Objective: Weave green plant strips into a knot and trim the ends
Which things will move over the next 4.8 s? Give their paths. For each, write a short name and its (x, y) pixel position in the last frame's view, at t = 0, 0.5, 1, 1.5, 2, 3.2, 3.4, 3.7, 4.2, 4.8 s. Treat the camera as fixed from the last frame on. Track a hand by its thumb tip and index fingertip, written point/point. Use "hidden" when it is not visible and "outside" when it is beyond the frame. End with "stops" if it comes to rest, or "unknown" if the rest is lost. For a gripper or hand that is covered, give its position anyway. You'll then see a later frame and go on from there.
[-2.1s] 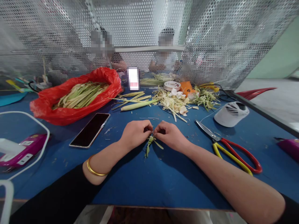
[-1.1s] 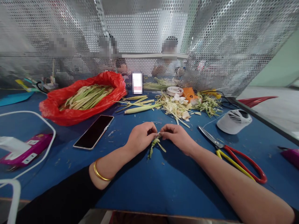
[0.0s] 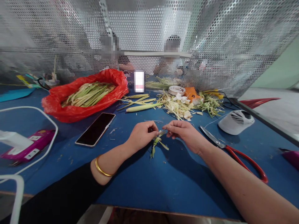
woven green plant strip knot: (157, 141) (157, 139) (158, 138) (158, 140) (156, 139) (153, 131) (156, 135) (153, 134) (157, 135) (157, 139)
left hand: (158, 133)/(157, 134) (157, 130)/(155, 132) (158, 128)/(156, 129) (158, 131)/(157, 134) (161, 129)/(160, 131) (158, 130)/(160, 129) (162, 135)/(162, 137) (159, 132)/(159, 134) (165, 140)/(160, 134) (168, 140)/(163, 141)
right hand: (165, 128)/(166, 132) (164, 127)/(169, 132) (163, 132)/(166, 136) (164, 134)/(167, 138) (159, 135)/(161, 137) (168, 121)/(169, 125) (168, 121)/(170, 125) (172, 118)/(174, 122) (160, 132)/(159, 134) (163, 132)/(160, 135)

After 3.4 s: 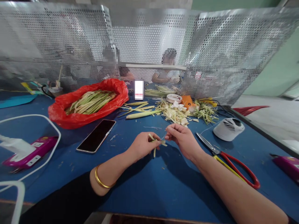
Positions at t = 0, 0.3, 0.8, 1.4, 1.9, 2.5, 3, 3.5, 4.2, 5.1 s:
woven green plant strip knot: (155, 141) (153, 140) (156, 142) (156, 145) (153, 141) (148, 137) (148, 136) (147, 134) stops
scissors with red and yellow handles: (221, 156) (221, 156) (221, 156) (221, 156) (221, 156) (220, 157) (222, 156) (194, 140) (175, 141) (174, 143)
left hand: (161, 141)/(161, 143) (158, 138)/(158, 140) (164, 146)/(159, 141) (166, 146)/(162, 147) (158, 140)/(157, 143) (152, 135)/(152, 139) (151, 135)/(151, 138) (151, 132)/(151, 134) (147, 128)/(149, 130) (150, 128)/(152, 132)
right hand: (167, 128)/(168, 131) (170, 125)/(172, 128) (159, 139)/(158, 141) (162, 138)/(159, 142) (169, 133)/(167, 136) (221, 166)/(218, 158) (233, 164)/(222, 146) (192, 140)/(181, 135) (166, 144)/(165, 145) (163, 146)/(165, 146)

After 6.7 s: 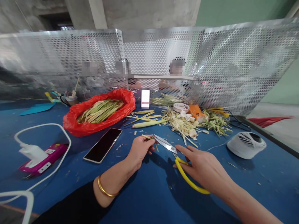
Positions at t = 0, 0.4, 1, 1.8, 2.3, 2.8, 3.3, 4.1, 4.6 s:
woven green plant strip knot: (151, 141) (153, 142) (154, 139) (153, 135) (152, 136) (152, 136) (152, 136) (152, 136) (156, 140)
scissors with red and yellow handles: (180, 159) (184, 155) (189, 150) (188, 152) (183, 159) (182, 159) (179, 161) (180, 158) (185, 150)
left hand: (156, 140)/(157, 140) (157, 139)/(157, 138) (153, 135)/(152, 133) (153, 131)/(150, 131) (152, 132)/(149, 132) (154, 133)/(151, 133) (154, 133)/(151, 133) (153, 132)/(150, 133) (159, 139)/(155, 137)
right hand: (178, 161)/(175, 148) (176, 157)/(176, 151) (183, 144)/(181, 151) (178, 153)/(174, 147) (172, 160)/(171, 161) (172, 156)/(178, 172) (172, 159)/(175, 170) (173, 154)/(169, 155) (179, 145)/(174, 149)

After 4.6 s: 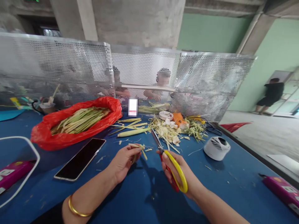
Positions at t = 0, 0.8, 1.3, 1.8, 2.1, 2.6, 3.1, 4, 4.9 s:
woven green plant strip knot: (141, 150) (135, 144) (136, 143) (136, 144) (137, 145) (136, 145) (146, 155) (167, 155) (182, 141)
scissors with red and yellow handles: (166, 158) (170, 165) (169, 166) (169, 168) (170, 169) (172, 160) (173, 154) (182, 151) (197, 143)
left hand: (143, 149)/(140, 147) (138, 144)/(136, 138) (139, 145)/(137, 136) (138, 146)/(138, 137) (138, 146)/(138, 138) (138, 145)/(137, 137) (148, 153)/(146, 148) (136, 143)/(132, 138) (180, 153)/(177, 140)
right hand: (161, 153)/(158, 157) (164, 174)/(161, 156) (164, 175)/(159, 159) (167, 172)/(161, 164) (168, 174)/(162, 164) (167, 164)/(165, 154) (162, 157)/(165, 146) (172, 151)/(172, 144) (189, 140)/(189, 137)

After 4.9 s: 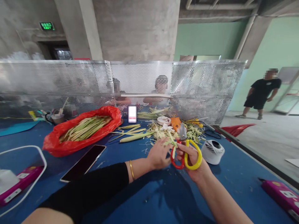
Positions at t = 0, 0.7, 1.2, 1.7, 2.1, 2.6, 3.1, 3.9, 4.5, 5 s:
woven green plant strip knot: (172, 145) (165, 153) (147, 151) (141, 145) (142, 145) (142, 146) (141, 145) (154, 157) (154, 157) (138, 142)
scissors with red and yellow handles: (185, 147) (180, 152) (165, 160) (158, 167) (159, 167) (159, 167) (162, 163) (161, 163) (169, 156) (166, 161)
left hand: (174, 158)/(172, 145) (166, 158)/(166, 153) (150, 148)/(150, 149) (142, 144)/(144, 146) (143, 144)/(145, 146) (142, 144)/(145, 145) (142, 143)/(142, 146) (155, 157)/(154, 155) (156, 156)/(156, 156) (136, 138)/(137, 137)
right hand: (177, 144)/(179, 142) (171, 147)/(176, 140) (158, 158)/(160, 152) (152, 170)/(152, 163) (152, 167)/(152, 164) (152, 167)/(153, 166) (154, 163)/(156, 158) (151, 167)/(156, 154) (159, 156)/(164, 146) (160, 167)/(161, 154)

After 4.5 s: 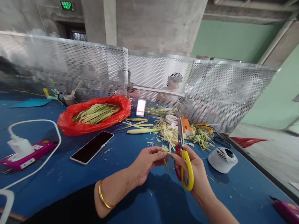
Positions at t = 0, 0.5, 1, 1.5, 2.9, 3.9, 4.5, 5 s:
woven green plant strip knot: (165, 153) (150, 135) (150, 137) (151, 137) (153, 137) (164, 155) stops
scissors with red and yellow handles: (183, 155) (177, 159) (176, 162) (176, 162) (162, 177) (165, 180) stops
left hand: (169, 152)/(167, 152) (149, 130)/(149, 130) (151, 132)/(152, 133) (151, 133)/(152, 133) (154, 136)/(151, 133) (168, 155)/(166, 156) (165, 151)/(162, 154) (164, 151)/(161, 153)
right hand: (172, 153)/(174, 144) (169, 164)/(170, 151) (167, 166)/(167, 153) (167, 166)/(166, 155) (168, 181)/(163, 173) (165, 160)/(164, 168) (172, 152)/(164, 156) (167, 160)/(167, 169)

